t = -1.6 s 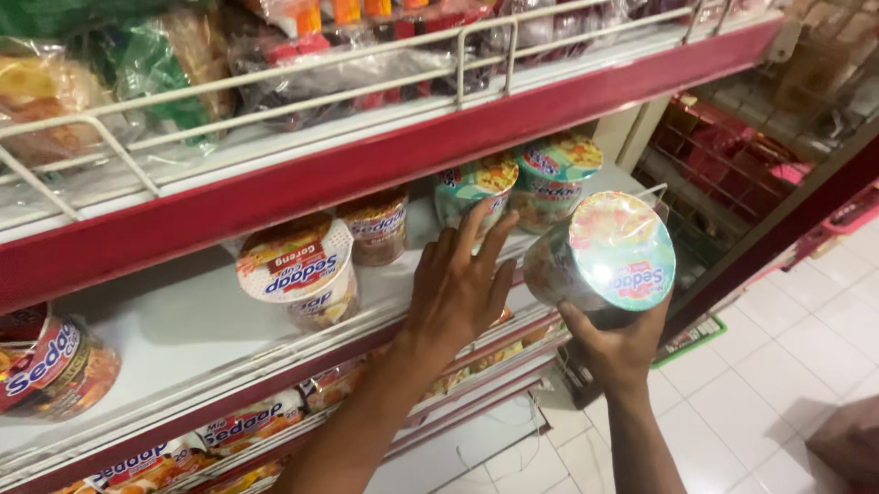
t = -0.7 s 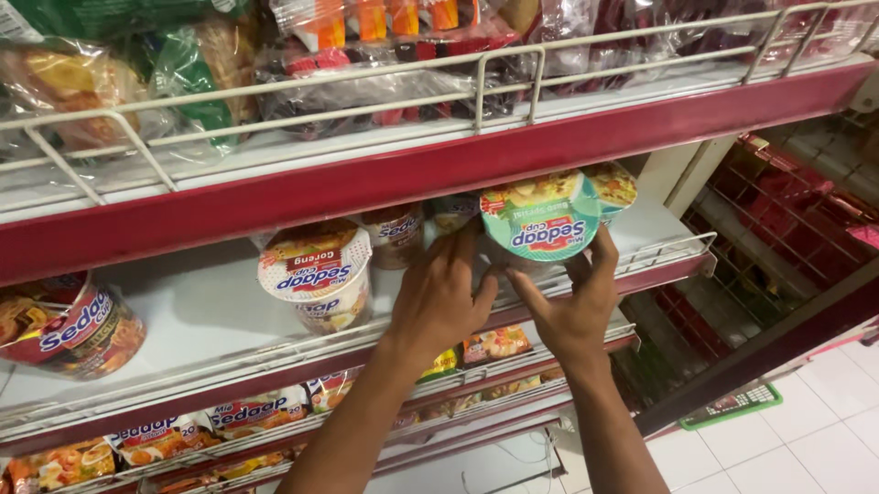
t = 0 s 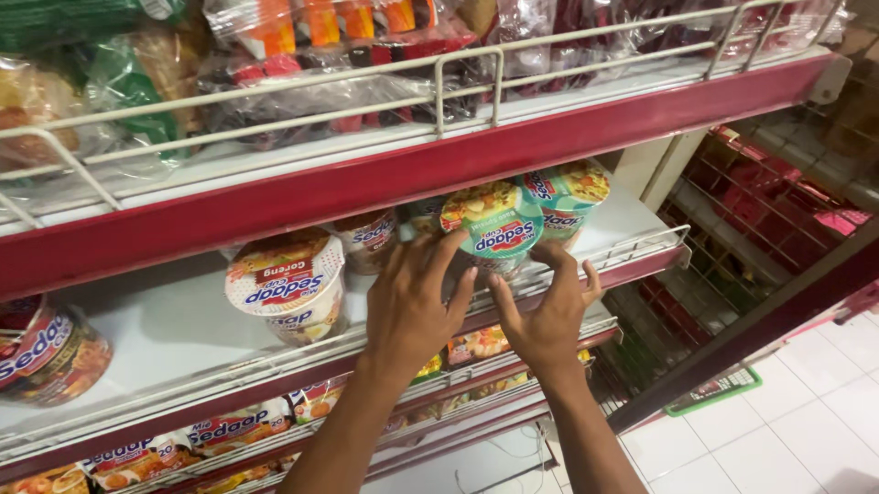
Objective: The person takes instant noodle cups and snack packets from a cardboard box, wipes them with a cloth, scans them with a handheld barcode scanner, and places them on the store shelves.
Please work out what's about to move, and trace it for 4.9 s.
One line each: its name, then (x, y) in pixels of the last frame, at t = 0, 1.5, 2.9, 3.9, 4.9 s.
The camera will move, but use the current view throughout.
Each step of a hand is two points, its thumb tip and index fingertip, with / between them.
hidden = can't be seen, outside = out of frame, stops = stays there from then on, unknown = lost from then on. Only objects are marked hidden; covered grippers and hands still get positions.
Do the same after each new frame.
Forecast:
left hand: (473, 272)/(463, 231) outside outside outside outside
right hand: (491, 280)/(538, 247) outside outside outside outside

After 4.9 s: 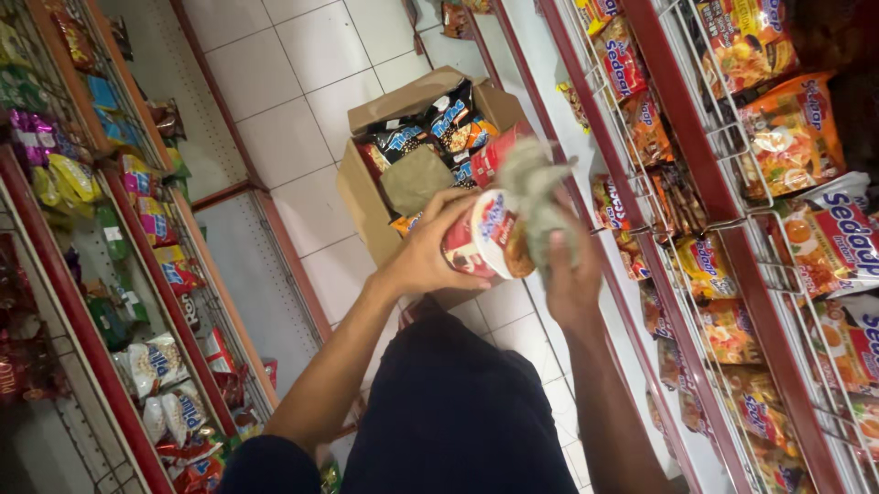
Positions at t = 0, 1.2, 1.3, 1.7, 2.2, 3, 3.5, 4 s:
white Sedaap Goreng noodle cup: (486, 236) (396, 226) (412, 229) (429, 229) (433, 218) (456, 214) (456, 216) (423, 220)
green checked cloth: (538, 199) (454, 233) stops
black handheld barcode scanner: (500, 213) (500, 213) (501, 215) (504, 216) (514, 233) (503, 266) (490, 270) (511, 241)
left hand: (486, 287)/(479, 198) (385, 223)/(385, 212) (393, 221)/(398, 220) (394, 219)/(410, 218) (400, 210)/(424, 207) (449, 207)/(430, 183) (457, 214)/(433, 182) (413, 209)/(399, 198)
right hand: (551, 233)/(543, 206) (486, 222)/(488, 211) (492, 229)/(514, 201) (496, 223)/(514, 206) (527, 252)/(536, 222) (503, 291)/(524, 247) (494, 294)/(509, 246) (499, 249)/(505, 245)

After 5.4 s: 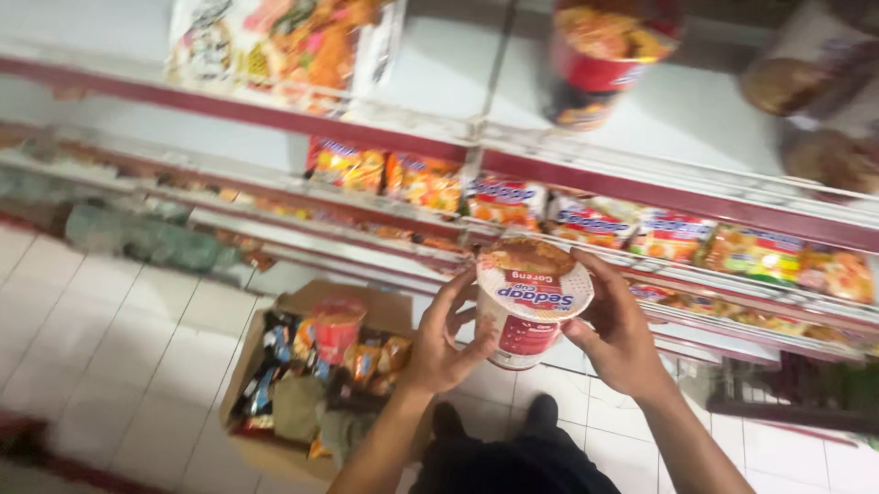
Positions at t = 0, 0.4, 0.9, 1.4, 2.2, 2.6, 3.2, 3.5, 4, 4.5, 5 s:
white Sedaap Goreng noodle cup: (529, 302) (706, 250) outside outside outside outside outside hidden hidden hidden hidden
white Sedaap Goreng noodle cup: (841, 154) (841, 154) (841, 154) (840, 113) (806, 97) (814, 99) (831, 105) (831, 105) hidden hidden hidden
red Sedaap noodle cup: (336, 329) (336, 329) (336, 329) (336, 329) (336, 329) (336, 329) (336, 329) (336, 329) (336, 329) (341, 316) (326, 360)
left hand: (493, 342)/(471, 269) (652, 308)/(615, 203) (855, 282)/outside outside (875, 145)/outside outside (872, 168)/outside (577, 250)/(578, 244) (381, 441)/(379, 441) (354, 343)/(297, 333) (304, 378)/(278, 373)
right hand: (562, 327)/(578, 254) (736, 295)/(773, 248) (812, 278)/outside outside outside outside outside (617, 246)/(599, 247) (406, 408)/(400, 397) (390, 362)/(389, 348) (334, 370)/(329, 352)

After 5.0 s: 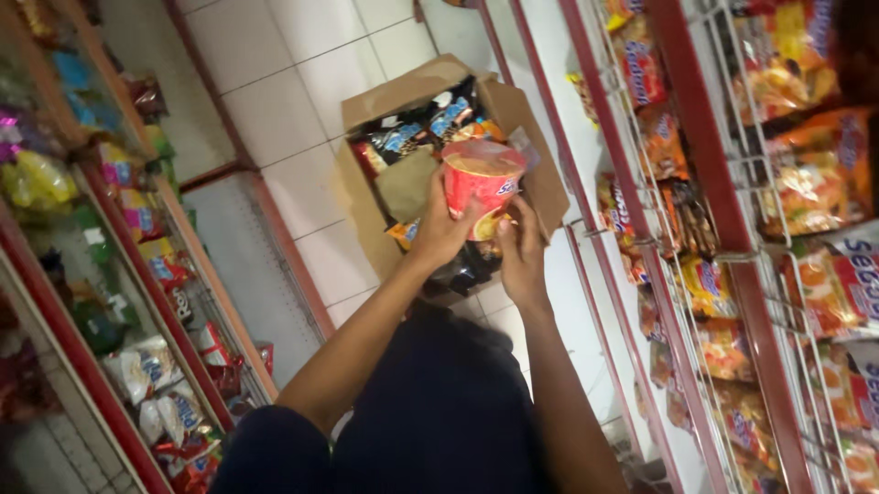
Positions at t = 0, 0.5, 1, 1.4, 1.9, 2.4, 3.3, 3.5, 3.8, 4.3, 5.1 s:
red Sedaap noodle cup: (481, 187) (399, 217) (372, 223) (386, 215) (451, 199) (497, 225) (500, 211) (519, 224) (497, 203) (485, 225) (386, 213)
green checked cloth: (433, 248) (433, 248) (423, 244) (432, 242) (457, 232) (530, 233) (550, 253) (561, 280) (548, 251) (543, 270) (533, 222)
left hand: (478, 199)/(453, 160) (372, 221)/(374, 206) (342, 228)/(354, 220) (362, 217)/(365, 209) (441, 227)/(433, 205) (488, 238)/(489, 201) (498, 216)/(542, 210) (496, 230)/(509, 206) (503, 246)/(507, 208) (481, 270)/(484, 216) (385, 219)/(383, 202)
right hand: (504, 221)/(510, 198) (440, 235)/(443, 227) (431, 260)/(432, 257) (463, 237)/(472, 229) (457, 258)/(464, 219) (547, 280)/(561, 232) (509, 293)/(537, 257) (558, 283)/(595, 242) (541, 277)/(568, 251) (561, 279)/(563, 258) (504, 245)/(533, 226)

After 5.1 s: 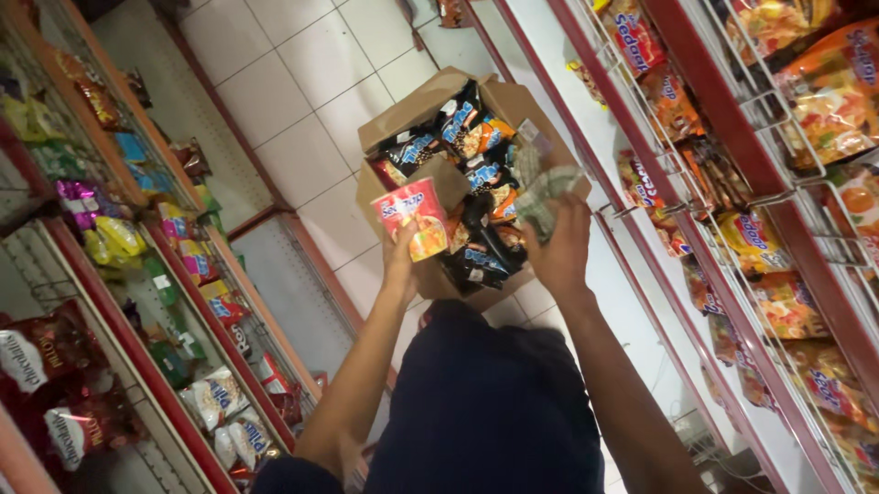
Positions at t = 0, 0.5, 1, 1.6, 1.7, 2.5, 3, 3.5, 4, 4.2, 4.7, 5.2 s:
red Sedaap noodle cup: (412, 220) (435, 229) (511, 233) (502, 221) (504, 222) (512, 217) (483, 208) (442, 217) (600, 224) (723, 254) outside outside
black handheld barcode scanner: (483, 226) (504, 223) (569, 258) (548, 281) (545, 285) (543, 291) (553, 263) (488, 235) hidden hidden hidden hidden
left hand: (411, 223)/(407, 209) (415, 222)/(429, 215) (485, 216)/(490, 205) (477, 224)/(480, 199) (476, 223)/(483, 203) (505, 229)/(489, 189) (469, 213)/(452, 188) (441, 235)/(423, 213) (570, 261)/(566, 182) (668, 276)/(680, 195) outside outside
right hand: (527, 226)/(552, 203) (507, 251)/(514, 239) (539, 268)/(550, 245) (526, 306)/(534, 277) (524, 310)/(535, 267) (529, 316)/(535, 278) (532, 281)/(537, 270) (481, 259)/(494, 230) (629, 262)/(667, 219) (720, 303)/(803, 265) outside outside

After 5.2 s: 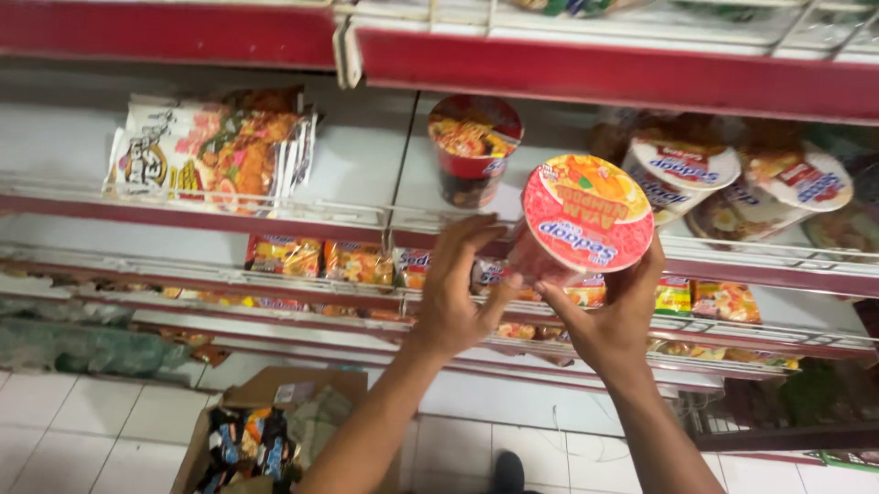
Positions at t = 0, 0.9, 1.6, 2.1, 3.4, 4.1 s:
red Sedaap noodle cup: (582, 222) (553, 160) (556, 154) (556, 154) hidden hidden
black handheld barcode scanner: hidden hidden hidden hidden outside (318, 467)
left hand: (517, 274)/(493, 226) (507, 212)/(476, 173) (507, 211)/(481, 174) (510, 209)/(485, 172) outside outside
right hand: (539, 286)/(632, 216) (515, 200)/(605, 153) (518, 227)/(534, 198) (525, 222)/(540, 196) outside (352, 483)/(340, 459)

